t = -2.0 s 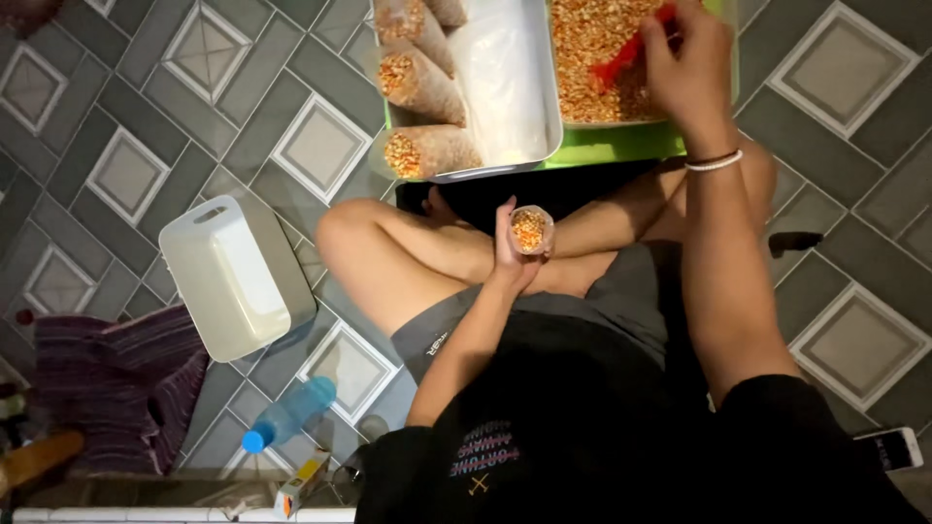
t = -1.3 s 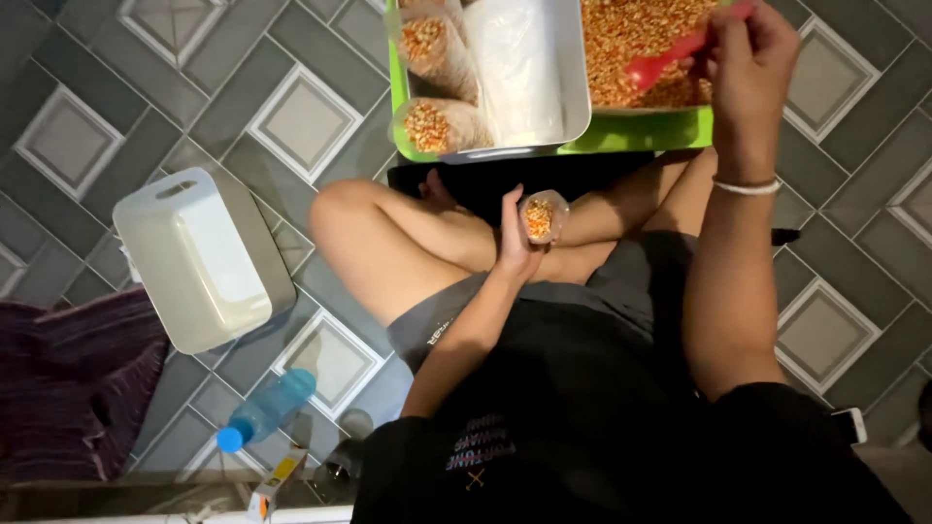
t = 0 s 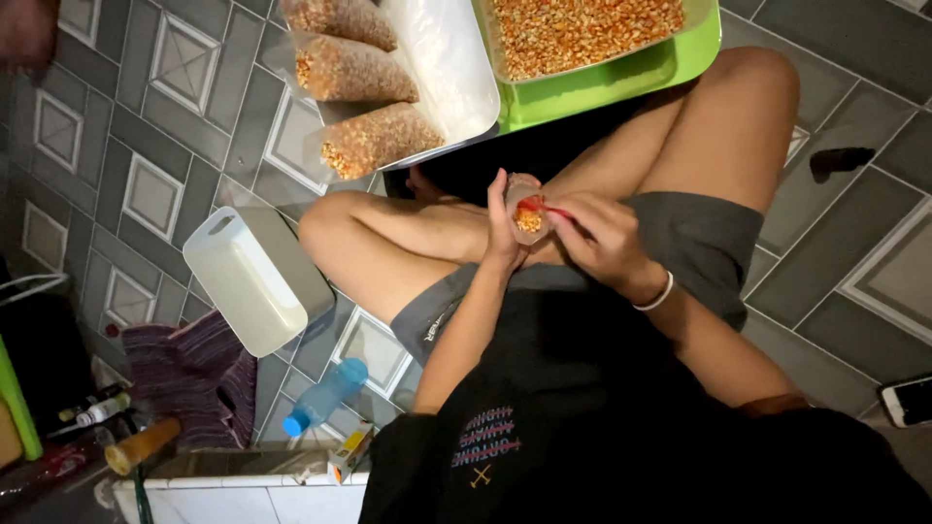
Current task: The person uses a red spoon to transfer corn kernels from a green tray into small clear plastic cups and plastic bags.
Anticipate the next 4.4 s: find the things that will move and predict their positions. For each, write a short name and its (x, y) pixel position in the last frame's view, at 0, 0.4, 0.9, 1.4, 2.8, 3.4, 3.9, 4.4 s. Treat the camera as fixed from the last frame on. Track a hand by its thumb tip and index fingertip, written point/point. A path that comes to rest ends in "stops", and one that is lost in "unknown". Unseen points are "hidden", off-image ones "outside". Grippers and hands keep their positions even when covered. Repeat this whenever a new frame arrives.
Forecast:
red plastic spoon: (550, 211) (606, 76) outside outside (554, 188) (535, 201) (544, 187) (564, 186)
small clear plastic bag of corn: (527, 214) (519, 198) (543, 186) (531, 188) (552, 195) (539, 200) (560, 183) (570, 182)
left hand: (497, 173)/(538, 185) (496, 165)/(527, 180) (517, 155)/(547, 166) (507, 158)/(540, 171) (531, 154)/(561, 169) (518, 157)/(553, 172) (533, 139)/(562, 143) (543, 143)/(587, 144)
right hand: (543, 210)/(543, 206) (643, 56)/(635, 68) outside outside (556, 193)/(546, 184) (544, 213)/(535, 204) (557, 199)/(547, 189) (567, 183)/(569, 194)

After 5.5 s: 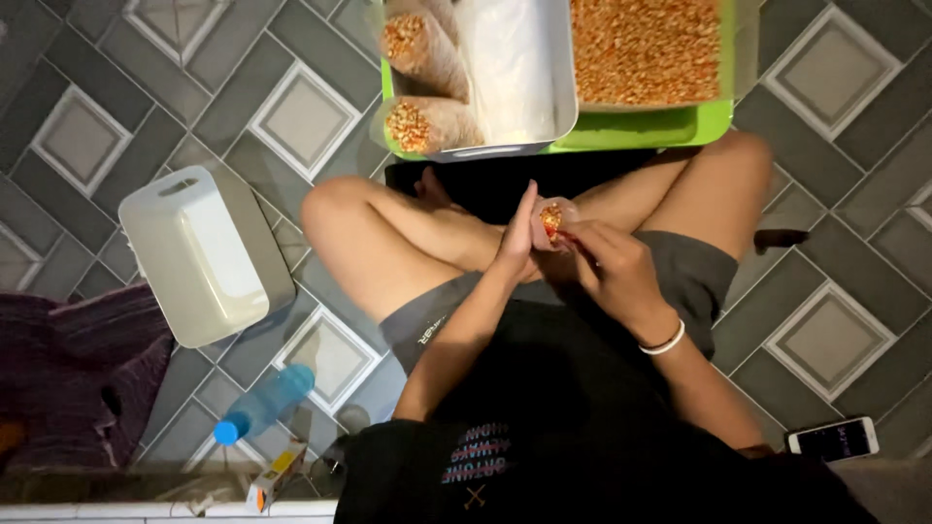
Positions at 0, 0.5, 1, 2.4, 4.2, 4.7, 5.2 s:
red plastic spoon: (566, 236) (567, 194) (563, 184) (642, 40) (626, 55) (652, 38) (660, 109)
small clear plastic bag of corn: (552, 224) (552, 194) (554, 181) (554, 216) (548, 222) (545, 223) (539, 221)
left hand: (540, 182)/(570, 197) (536, 152)/(570, 174) (548, 140)/(570, 167) (538, 181)/(560, 196) (528, 190)/(545, 188) (532, 190)/(549, 193) (522, 192)/(528, 184)
right hand: (568, 242)/(557, 232) (579, 207)/(572, 192) (567, 193)/(558, 175) (650, 13)/(645, 40) (644, 23)/(652, 34) outside (694, 67)/(683, 73)

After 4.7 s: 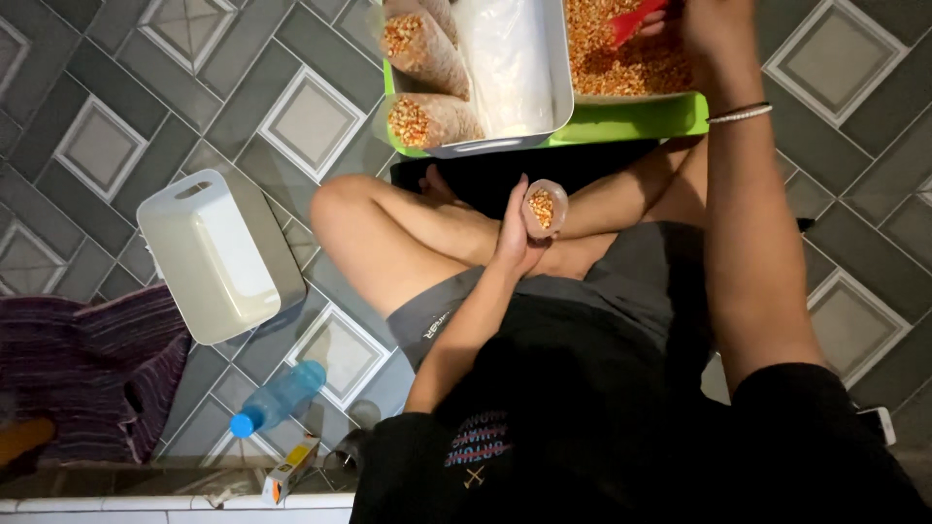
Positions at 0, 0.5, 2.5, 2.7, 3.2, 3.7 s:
red plastic spoon: (641, 16) (646, 83) (615, 48) (629, 40) (582, 172) (608, 58)
left hand: (528, 175)/(547, 179) (519, 178)/(525, 171) (515, 184)/(537, 194) (522, 183)/(545, 192) (535, 182)/(540, 174) (513, 187)/(534, 192)
right hand: outside (678, 38)/(668, 45) (662, 1)/(640, 44) outside (597, 157)/(592, 158) (611, 38)/(618, 23)

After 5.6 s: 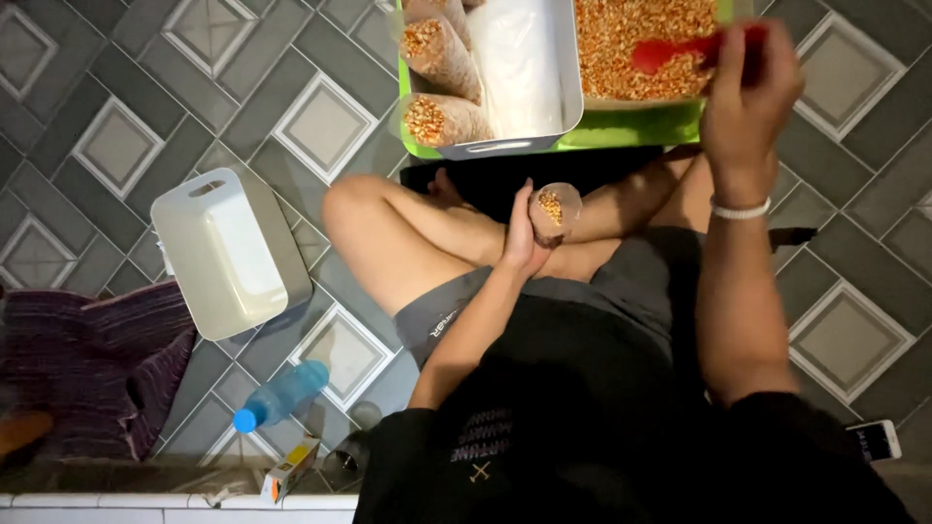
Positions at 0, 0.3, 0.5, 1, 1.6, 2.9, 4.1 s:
red plastic spoon: (692, 48) (632, 46) (643, 41) (648, 37) (593, 181) (532, 235) (538, 206)
small clear plastic bag of corn: (553, 211) (555, 221) (555, 221) (550, 215) (546, 209) (530, 247) (537, 223)
left hand: (531, 181)/(558, 188) (531, 189)/(557, 200) (532, 191)/(556, 206) (530, 187)/(536, 183) (531, 175)/(555, 189) (521, 209)/(529, 221) (526, 186)/(542, 195)
right hand: (730, 26)/(717, 43) (638, 17)/(643, 15) outside outside/(686, 13) (617, 163)/(611, 164) (553, 231)/(572, 233) (555, 229)/(551, 219)

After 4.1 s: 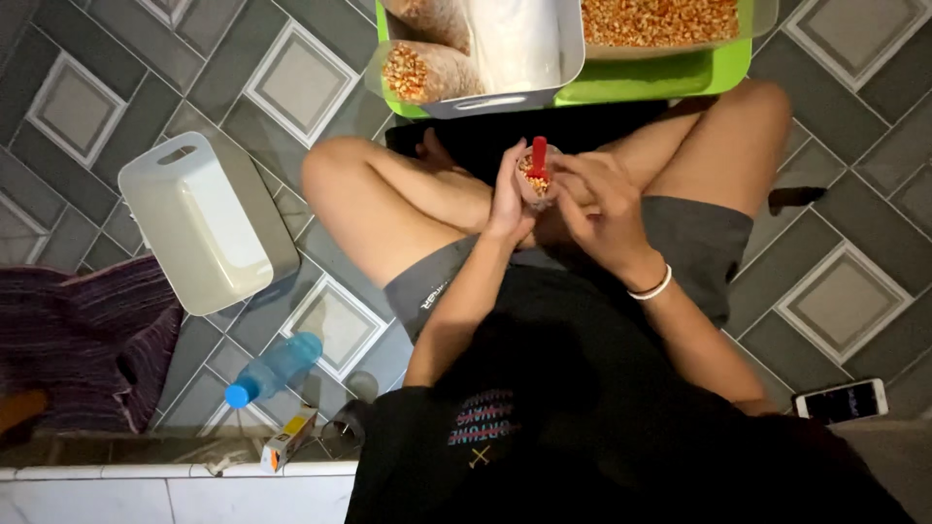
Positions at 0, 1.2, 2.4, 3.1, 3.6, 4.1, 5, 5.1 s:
red plastic spoon: (539, 159) hidden (616, 111) outside outside (595, 121) outside outside
small clear plastic bag of corn: (537, 178) (538, 178) (561, 164) (554, 186) (544, 162) (549, 157) (553, 153) (552, 150)
left hand: (526, 137)/(543, 147) (524, 144)/(541, 160) (545, 126)/(575, 140) (543, 153)/(559, 167) (530, 133)/(556, 149) (538, 119)/(556, 138) stops

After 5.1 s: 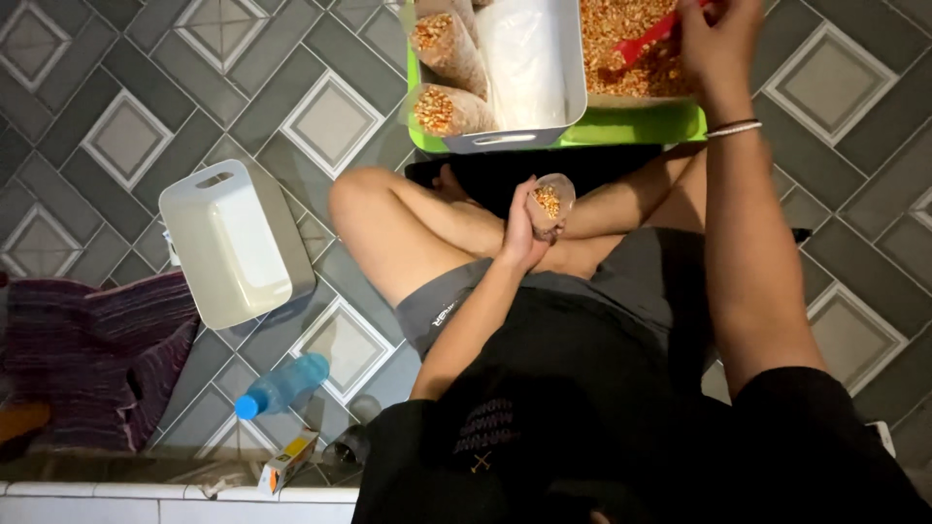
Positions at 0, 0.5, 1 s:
red plastic spoon: (650, 35) (650, 34) (642, 124)
right hand: outside outside (678, 94)/(678, 103)

